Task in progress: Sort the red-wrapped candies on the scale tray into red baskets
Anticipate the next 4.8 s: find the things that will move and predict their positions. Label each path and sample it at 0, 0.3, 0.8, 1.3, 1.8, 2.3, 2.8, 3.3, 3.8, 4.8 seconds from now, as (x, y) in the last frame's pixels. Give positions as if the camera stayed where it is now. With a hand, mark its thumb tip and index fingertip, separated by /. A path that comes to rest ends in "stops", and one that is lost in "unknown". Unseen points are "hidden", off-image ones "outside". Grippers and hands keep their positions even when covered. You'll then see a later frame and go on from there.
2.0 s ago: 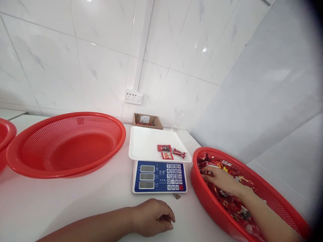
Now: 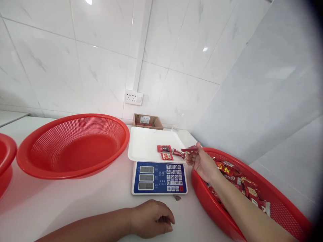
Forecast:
dark red candy packet with round logo: (190, 149) (189, 154) (193, 152) (190, 153) (184, 150) (185, 152) stops
right hand: (195, 142)/(188, 152) (191, 145)/(185, 151) (193, 143)/(189, 151) (194, 143)/(186, 148) (193, 147)/(186, 145) (191, 146)/(186, 150) (190, 148)/(186, 153) (190, 147)/(186, 152) (191, 147)/(187, 153) (190, 147)/(185, 150)

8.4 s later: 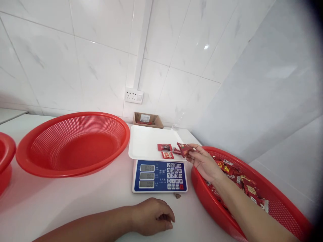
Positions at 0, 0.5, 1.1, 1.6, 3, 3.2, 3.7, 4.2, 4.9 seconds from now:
dark red candy packet with round logo: (185, 149) (189, 153) (183, 152) (186, 149) (169, 141) stops
right hand: (188, 151)/(188, 146) (191, 144)/(190, 150) (185, 150)/(186, 141) (190, 146)/(188, 146) unknown

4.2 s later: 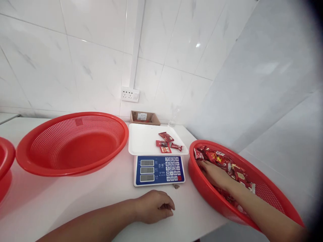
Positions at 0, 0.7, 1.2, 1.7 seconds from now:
bright red candy packet with gold print: hidden hidden (200, 148) (162, 144)
right hand: (201, 169)/(195, 163) (214, 176)/(202, 165) (196, 150)/(192, 142) (170, 142)/(170, 133)

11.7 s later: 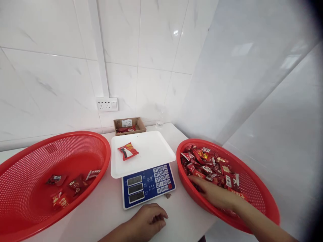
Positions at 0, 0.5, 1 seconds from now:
right hand: (197, 188)/(186, 177) (199, 188)/(191, 186) (205, 160)/(202, 160)

